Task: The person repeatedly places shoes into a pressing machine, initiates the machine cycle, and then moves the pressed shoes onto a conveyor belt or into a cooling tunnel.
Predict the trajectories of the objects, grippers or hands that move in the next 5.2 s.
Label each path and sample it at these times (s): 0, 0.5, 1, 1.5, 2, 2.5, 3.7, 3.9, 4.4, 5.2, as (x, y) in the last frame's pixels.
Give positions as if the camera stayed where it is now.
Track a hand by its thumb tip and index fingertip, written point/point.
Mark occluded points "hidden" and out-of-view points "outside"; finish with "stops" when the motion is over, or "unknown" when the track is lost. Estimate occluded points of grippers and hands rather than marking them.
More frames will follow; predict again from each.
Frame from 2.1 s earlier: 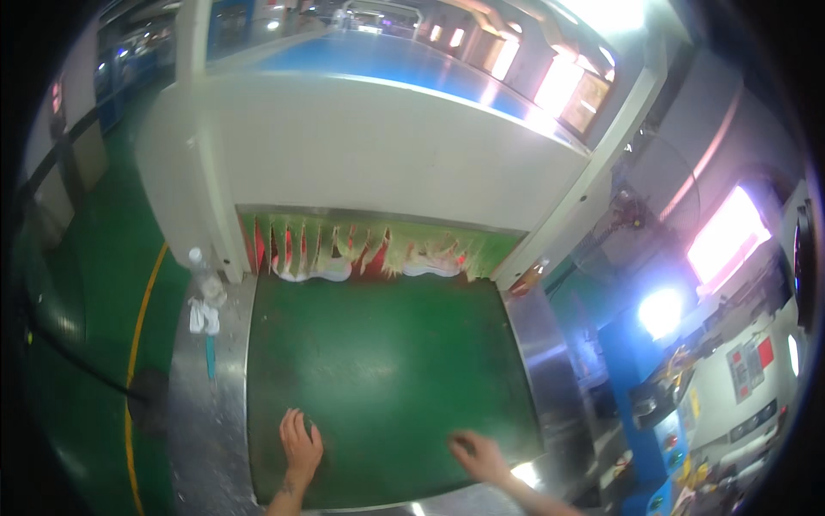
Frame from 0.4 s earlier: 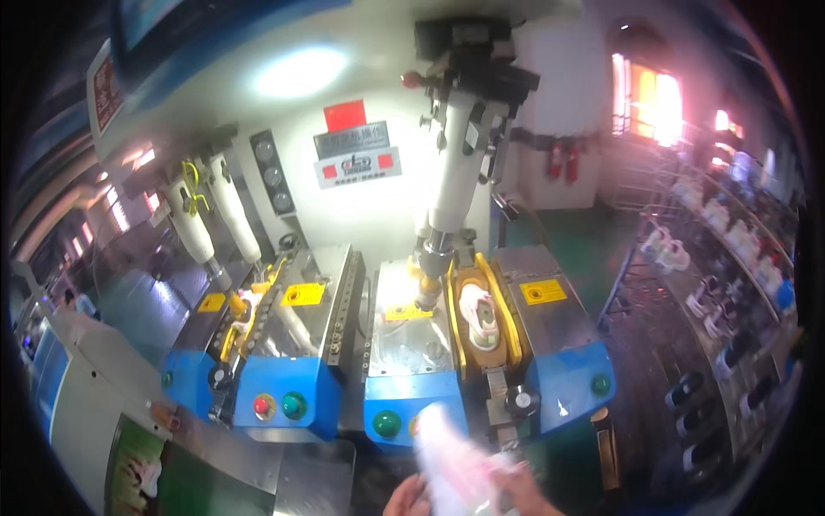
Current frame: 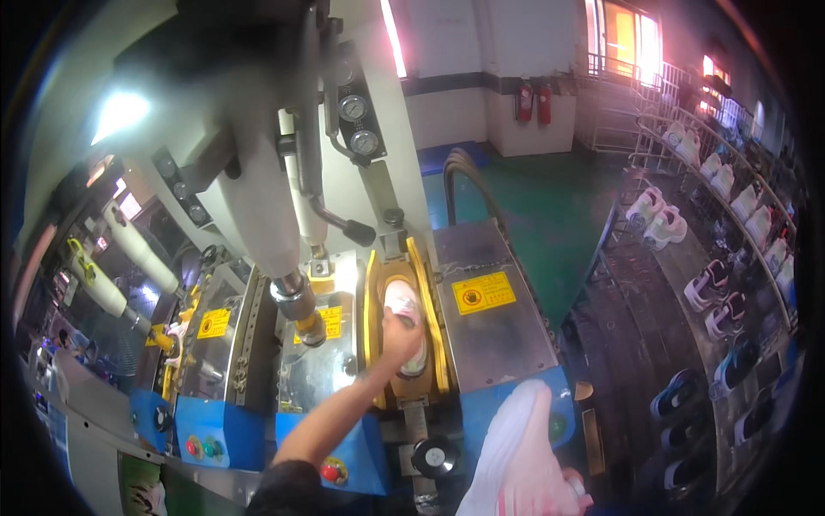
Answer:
pink and white sneaker: (522, 467) (415, 420) (399, 340) (332, 352) stops
pink and white sneaker: (155, 498) (155, 498) (155, 498) (155, 498) (155, 498) (155, 498) outside outside outside (231, 455)
pink and white sneaker: (405, 322) (310, 481) (302, 515) outside outside outside outside stops
pink and white sneaker: (174, 346) (174, 346) (174, 346) (174, 346) (174, 346) (174, 346) (174, 346) (174, 346) (174, 346) (163, 375)
left hand: (414, 323)/(387, 308) outside/(322, 505) outside outside outside outside outside outside outside (178, 385)/(185, 378)
right hand: (539, 513)/(547, 473) (465, 388)/(459, 382) (406, 342)/(422, 322) (364, 384)/(374, 348) outside outside outside outside outside (245, 485)/(259, 478)

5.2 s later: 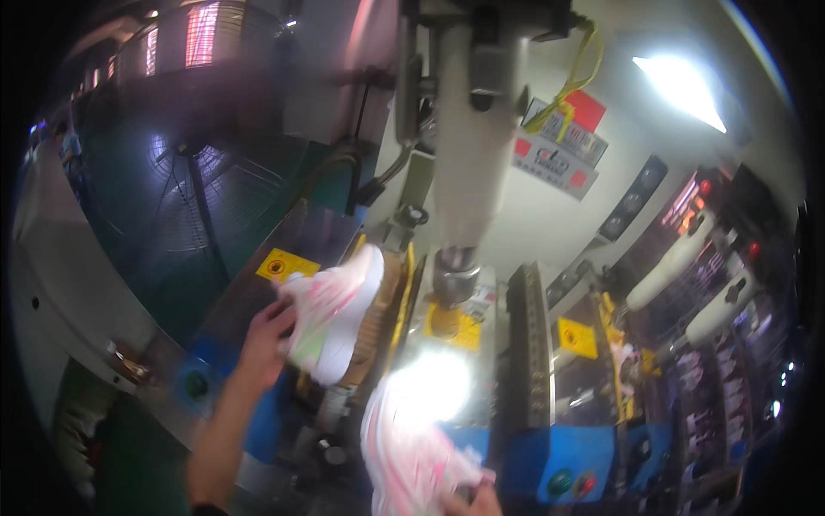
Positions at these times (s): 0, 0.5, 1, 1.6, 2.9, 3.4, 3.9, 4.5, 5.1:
pink and white sneaker: (419, 458) (369, 325) (364, 280) stops
pink and white sneaker: (331, 313) (191, 478) outside outside hidden hidden hidden hidden hidden
left hand: (296, 321)/(306, 311) outside outside outside unknown
right hand: (441, 497)/(445, 485) (368, 320)/(396, 308) (359, 436)/(366, 387) outside unknown

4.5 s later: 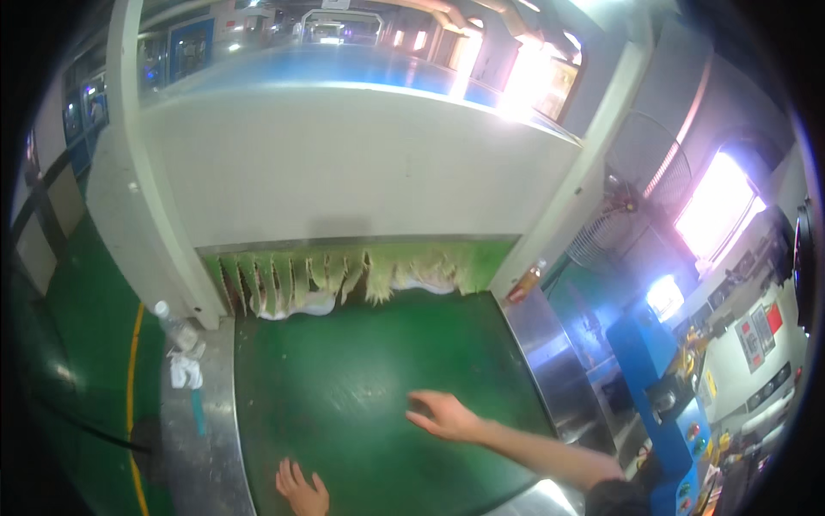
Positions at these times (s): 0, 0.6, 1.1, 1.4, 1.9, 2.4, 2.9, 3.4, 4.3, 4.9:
pink and white sneaker: (735, 479) (735, 479) (735, 479) (735, 479) (735, 479) hidden (686, 503) (623, 515) (573, 514) (545, 468)
pink and white sneaker: (297, 304) (355, 386) (625, 492) (701, 491) hidden hidden (697, 492) (709, 488) (735, 481) (735, 481)
left hand: (323, 485)/(309, 473) (314, 503)/(302, 490) (555, 514)/(541, 471) outside/(652, 513) (688, 503)/(693, 480) (707, 494)/(706, 486) outside outside outside (398, 478)/(381, 455)
right hand: (425, 424)/(424, 404) (386, 415)/(406, 400) outside outside/(671, 504) unknown

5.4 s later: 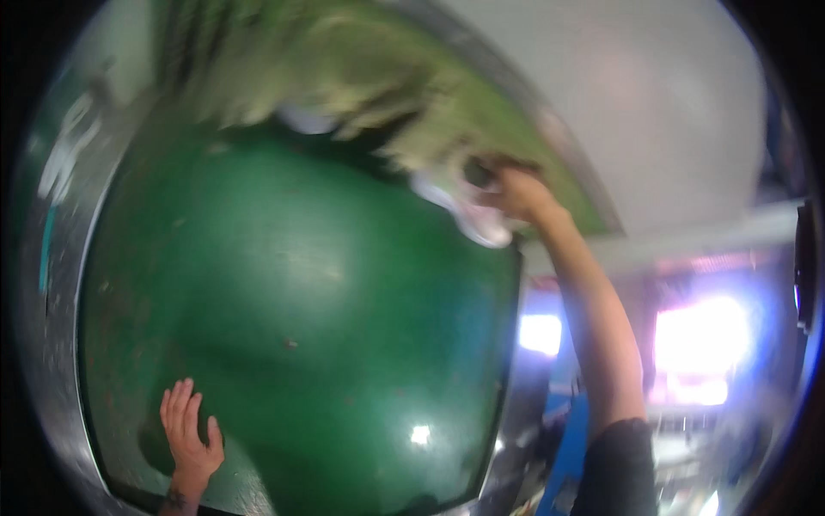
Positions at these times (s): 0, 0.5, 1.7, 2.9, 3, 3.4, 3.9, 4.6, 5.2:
pink and white sneaker: (389, 462) (389, 462) (389, 462) (389, 462) (389, 462) (389, 462) (389, 462) (389, 462) (400, 502)
pink and white sneaker: hidden hidden (623, 424) (678, 447) (679, 463) outside hidden outside hidden
pink and white sneaker: (464, 206) outside (622, 504) (625, 429) (638, 431) (654, 444) stops
left hand: (208, 415)/(196, 388) (288, 445)/(269, 416) (607, 417)/(612, 398) (563, 479)/(549, 452) (556, 499)/(545, 471) outside/(524, 515) outside outside outside
right hand: (477, 202)/(483, 165) outside outside (619, 419)/(619, 426) (618, 429)/(620, 428) outside/(585, 514) outside outside outside

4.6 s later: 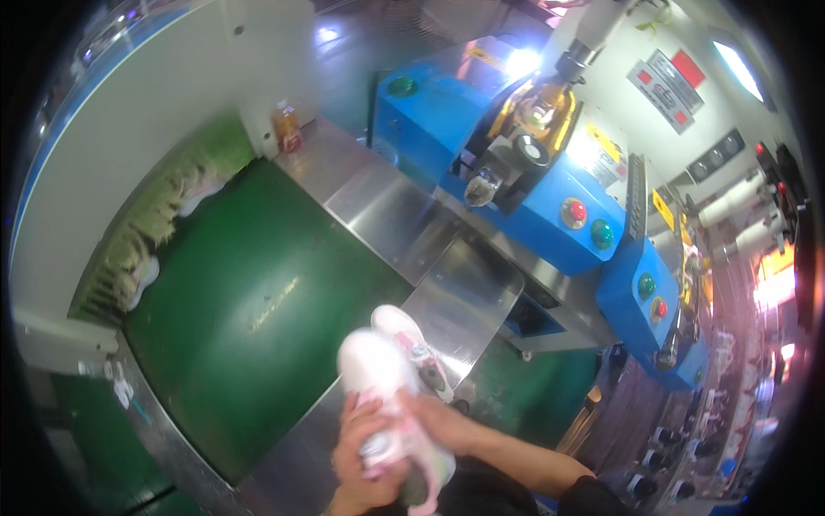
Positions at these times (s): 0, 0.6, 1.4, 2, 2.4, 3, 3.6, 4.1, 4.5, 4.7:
pink and white sneaker: (412, 348) (403, 361) outside hidden hidden hidden hidden hidden hidden hidden
pink and white sneaker: (391, 415) (369, 430) outside hidden hidden hidden hidden hidden hidden hidden
pink and white sneaker: (685, 259) (685, 259) (685, 259) (685, 259) (685, 259) (685, 259) (685, 259) (685, 259) (648, 257) (643, 246)
pink and white sneaker: (139, 281) (139, 281) (139, 281) (139, 281) (139, 281) (160, 301) (431, 338) (595, 328) (672, 359) (666, 362)
left hand: (420, 472)/(382, 418) (301, 380)/(319, 375) outside (556, 511)/(566, 506) (266, 378)/(261, 371) (279, 447)/(264, 444) (289, 356)/(270, 333) (564, 339)/(544, 323) (634, 264)/(622, 237) (632, 246)/(627, 222)
right hand: (407, 388)/(379, 405) (418, 388)/(429, 368) outside outside/(574, 515) (413, 373)/(413, 362) (163, 296)/(168, 268) (454, 358)/(458, 346) (582, 357)/(576, 331) (646, 401)/(659, 386) (647, 395)/(645, 389)

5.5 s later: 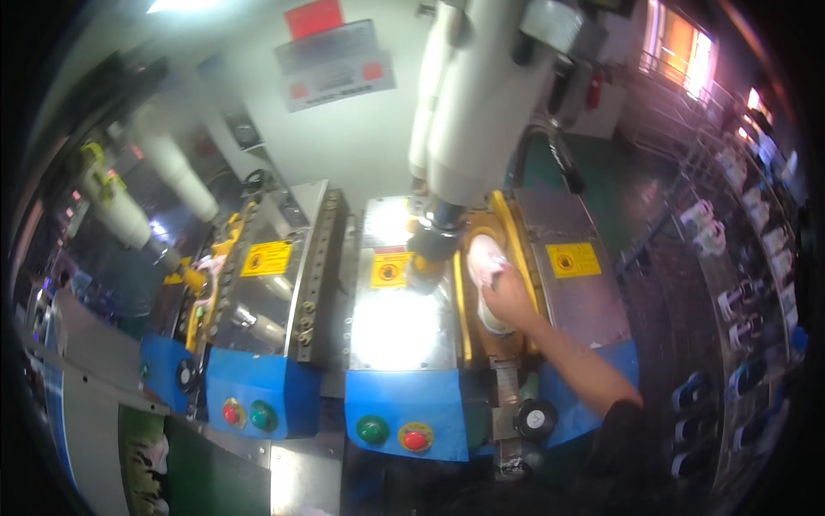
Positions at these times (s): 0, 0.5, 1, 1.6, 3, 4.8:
pink and white sneaker: (401, 406) (349, 485) (311, 494) outside outside hidden
pink and white sneaker: (208, 286) (208, 286) (208, 286) (208, 286) (208, 286) (219, 480)
pink and white sneaker: (490, 280) (481, 284) (525, 275) stops
pink and white sneaker: (156, 453) (156, 453) (156, 453) (156, 453) outside (322, 284)
left hand: outside (337, 515)/(343, 507) outside (337, 505)/(306, 511) outside outside
right hand: (487, 289)/(500, 262) (485, 283)/(512, 250) (311, 447)/(297, 425) outside outside (269, 290)/(287, 276)

